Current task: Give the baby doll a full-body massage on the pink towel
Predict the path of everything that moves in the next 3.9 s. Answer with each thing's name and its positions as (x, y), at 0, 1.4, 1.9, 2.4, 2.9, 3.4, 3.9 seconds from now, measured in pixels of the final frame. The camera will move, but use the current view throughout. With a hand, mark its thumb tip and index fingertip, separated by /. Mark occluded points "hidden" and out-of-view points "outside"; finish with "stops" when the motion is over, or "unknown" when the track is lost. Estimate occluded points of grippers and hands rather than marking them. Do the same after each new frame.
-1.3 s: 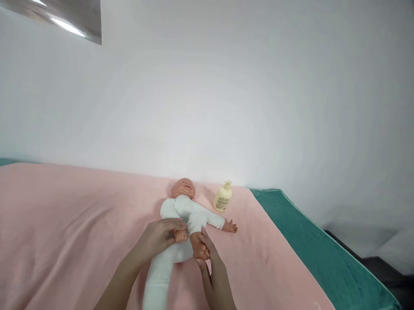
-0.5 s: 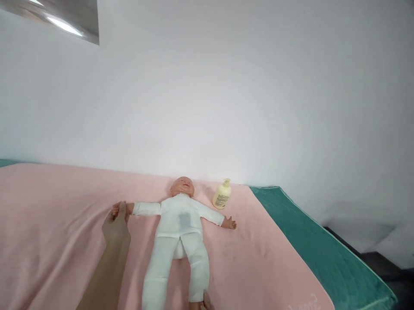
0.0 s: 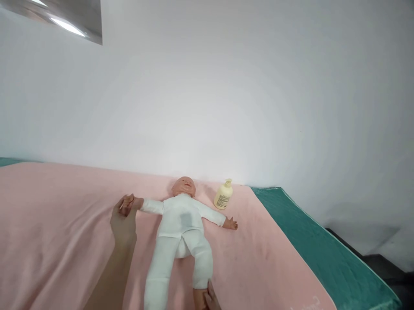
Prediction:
left hand: (139, 200)/(129, 196) (129, 207)/(126, 207) unknown
right hand: (181, 200)/(183, 192) (176, 184)/(178, 176) (175, 184)/(177, 173) (206, 252)/(204, 234) (205, 254)/(204, 232) (175, 185)/(179, 179) (172, 180)/(174, 175)

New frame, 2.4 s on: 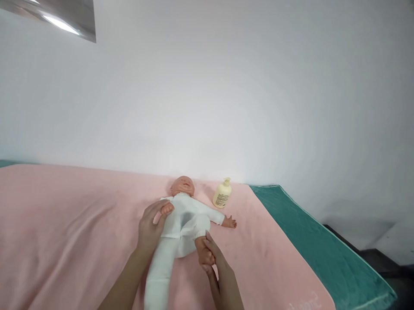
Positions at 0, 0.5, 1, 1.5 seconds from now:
left hand: (167, 210)/(169, 203) (174, 217)/(179, 212) unknown
right hand: (205, 251)/(203, 233) (205, 253)/(203, 231) (174, 185)/(177, 179) (170, 180)/(173, 175)

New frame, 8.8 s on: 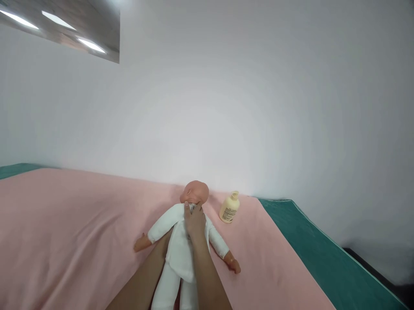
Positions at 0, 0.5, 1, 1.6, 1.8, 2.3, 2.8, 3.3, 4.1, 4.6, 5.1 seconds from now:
right hand: (187, 202)/(199, 201) (193, 205)/(195, 201) (213, 241)/(205, 240) (196, 254)/(188, 264) (195, 254)/(186, 262) (198, 247)/(187, 250) (201, 247)/(192, 246) (201, 247)/(193, 245) (204, 216)/(196, 221) (198, 219)/(192, 225) (196, 219)/(190, 223)

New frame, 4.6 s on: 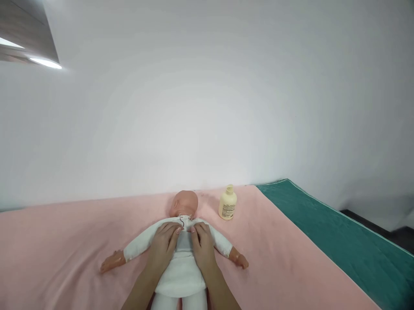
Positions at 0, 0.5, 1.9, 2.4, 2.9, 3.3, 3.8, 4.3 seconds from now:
left hand: (179, 228)/(184, 229) (180, 228)/(184, 230) (170, 298)/(180, 287) unknown
right hand: (194, 225)/(189, 233) (192, 226)/(187, 232) (191, 270)/(182, 285) (197, 262)/(187, 274) (196, 259)/(187, 268) (195, 258)/(186, 264) (194, 255)/(187, 258) (194, 223)/(189, 228)

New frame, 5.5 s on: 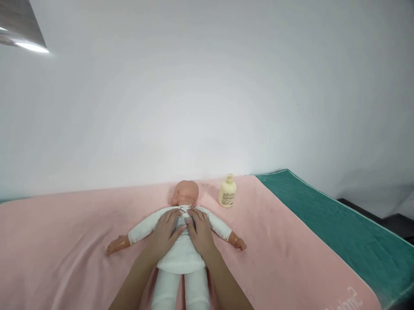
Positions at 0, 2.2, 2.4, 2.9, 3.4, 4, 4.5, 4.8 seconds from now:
left hand: (184, 225)/(184, 215) (176, 253)/(178, 247) (176, 255)/(182, 247) (180, 239)/(183, 239) unknown
right hand: (189, 219)/(186, 212) (199, 240)/(190, 248) (199, 238)/(189, 246) (198, 238)/(191, 237) (200, 220)/(192, 225) (191, 213)/(186, 219) (190, 215)/(186, 220) (188, 217)/(185, 211)

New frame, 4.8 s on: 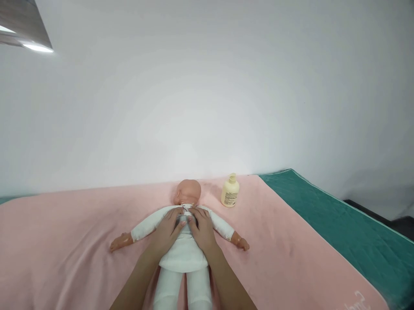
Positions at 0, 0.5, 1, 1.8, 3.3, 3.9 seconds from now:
right hand: (191, 216)/(187, 210) (197, 215)/(192, 211) (198, 249)/(189, 260) (197, 244)/(189, 252) (203, 226)/(195, 232) (194, 211)/(190, 220)

